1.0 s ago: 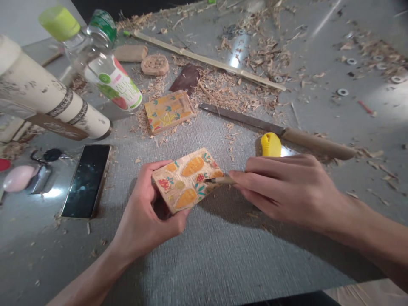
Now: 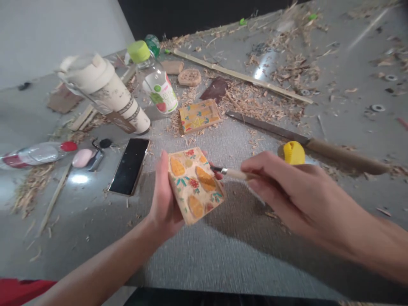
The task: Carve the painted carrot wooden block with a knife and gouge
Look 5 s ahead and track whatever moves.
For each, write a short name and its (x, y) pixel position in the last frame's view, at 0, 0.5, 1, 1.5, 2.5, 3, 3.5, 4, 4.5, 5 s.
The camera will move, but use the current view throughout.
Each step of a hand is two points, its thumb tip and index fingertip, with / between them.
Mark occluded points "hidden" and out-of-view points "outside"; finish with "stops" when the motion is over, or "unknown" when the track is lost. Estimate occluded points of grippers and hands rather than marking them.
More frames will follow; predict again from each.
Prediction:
small wooden-handled carving gouge: (240, 175) (228, 184) (225, 197) (226, 199) (221, 201) (221, 200) (223, 200) (224, 205) (221, 199) (223, 198)
left hand: (170, 150)/(204, 157) (180, 151)/(202, 147) (190, 160)/(206, 150) (192, 160)/(206, 151) (195, 160)/(200, 148) (195, 159)/(213, 153) (192, 158)/(203, 148) (196, 162)/(204, 151) (191, 158)/(208, 149) (191, 158)/(202, 149)
right hand: (248, 182)/(242, 182) (227, 185)/(242, 207) (222, 199)/(229, 216) (225, 201)/(231, 217) (221, 202)/(230, 223) (218, 199)/(237, 224) (219, 200)/(230, 220) (227, 209)/(231, 223) (218, 197)/(236, 224) (220, 198)/(229, 216)

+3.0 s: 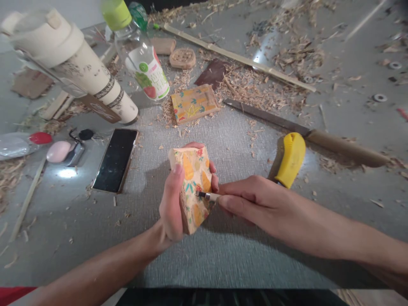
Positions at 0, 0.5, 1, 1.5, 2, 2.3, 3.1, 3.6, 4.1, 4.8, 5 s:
left hand: (189, 153)/(210, 145) (185, 152)/(198, 140) (190, 156)/(199, 143) (184, 152)/(204, 140) (184, 152)/(198, 141) (188, 154)/(199, 143) (195, 156)/(199, 139) (186, 153)/(203, 141) (184, 152)/(199, 145) (206, 157)/(214, 141) (204, 159)/(207, 140)
right hand: (216, 198)/(235, 223) (217, 198)/(228, 218) (224, 207)/(228, 221) (215, 196)/(235, 223) (217, 195)/(227, 214) (224, 199)/(231, 214) (228, 201)/(235, 218) (217, 196)/(236, 224) (217, 196)/(230, 217) (222, 199)/(237, 228) (217, 197)/(236, 230)

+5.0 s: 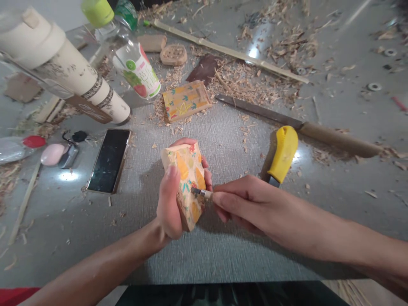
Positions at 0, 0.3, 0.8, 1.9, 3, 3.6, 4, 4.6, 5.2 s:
small wooden-handled carving gouge: (211, 196) (218, 181) (211, 192) (211, 196) (214, 205) (217, 199) (216, 199) (205, 196) (212, 191)
left hand: (187, 156)/(194, 137) (177, 153)/(196, 144) (176, 151)/(196, 139) (185, 153)/(189, 140) (183, 161)/(197, 138) (179, 158)/(198, 143) (181, 161)/(195, 141) (172, 155)/(188, 137) (169, 155)/(189, 139)
right hand: (206, 194)/(226, 226) (211, 184)/(236, 211) (207, 193)/(222, 216) (216, 203)/(217, 214) (216, 199)/(234, 239) (213, 201)/(222, 222) (216, 201)/(222, 217) (204, 195)/(221, 226) (208, 193)/(225, 216)

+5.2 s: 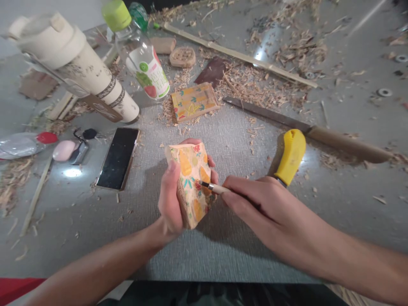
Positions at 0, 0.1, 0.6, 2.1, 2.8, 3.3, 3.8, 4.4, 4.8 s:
wooden block painted with carrots: (191, 183) (192, 183) (190, 181) (189, 179) (188, 176) (188, 177) (187, 176) (188, 181) (203, 162)
small wooden-handled carving gouge: (221, 190) (221, 191) (222, 194) (213, 193) (216, 192) (216, 195) (213, 195) (246, 151) (298, 121)
left hand: (184, 154)/(200, 139) (184, 154)/(197, 138) (178, 149)/(194, 132) (180, 150)/(196, 132) (172, 147)/(190, 133) (171, 149)/(190, 134) (170, 149)/(189, 132) (157, 197)/(162, 133) (225, 195)/(217, 139)
right hand: (217, 192)/(233, 215) (218, 195)/(230, 214) (227, 202)/(233, 215) (226, 202)/(220, 209) (227, 201)/(225, 209) (225, 203)/(223, 211) (222, 201)/(220, 206) (244, 156)/(249, 182) (293, 125)/(280, 149)

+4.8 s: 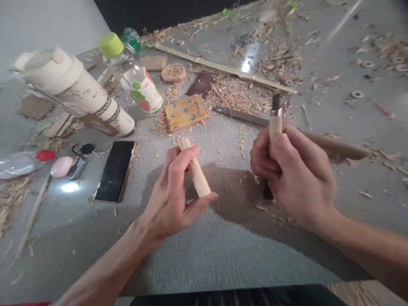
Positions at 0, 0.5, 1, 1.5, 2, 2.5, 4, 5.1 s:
wooden block painted with carrots: (195, 170) (196, 173) (196, 177) (211, 192) (198, 183) (192, 175) (188, 177) (188, 177)
small wooden-handled carving gouge: (275, 129) (243, 144) (255, 141) (258, 144) (263, 154) (287, 142) (280, 135) hidden
right hand: (272, 133)/(263, 154) (236, 158)/(241, 174) (240, 164)/(251, 168) (242, 167)/(255, 168) (241, 157)/(253, 173) (252, 149)/(282, 174) (250, 141)/(275, 165) unknown

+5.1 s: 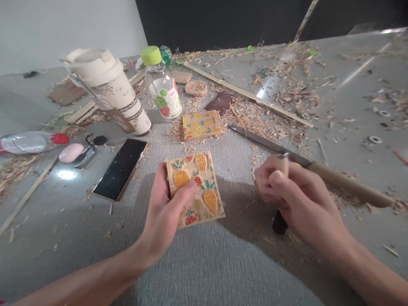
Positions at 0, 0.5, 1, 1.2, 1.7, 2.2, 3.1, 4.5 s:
wooden block painted with carrots: (195, 189) (194, 187) (194, 193) (195, 193) (193, 194) (195, 195) (186, 194) (186, 194)
small wooden-handled carving gouge: hidden (236, 195) (231, 197) (229, 198) (228, 201) (231, 203) (224, 202) (223, 201)
left hand: (196, 179)/(185, 168) (207, 189)/(203, 185) (207, 201)/(210, 194) (206, 201)/(207, 188) (216, 211)/(200, 178) (212, 212)/(208, 189) (204, 205)/(195, 170) (201, 205)/(199, 183)

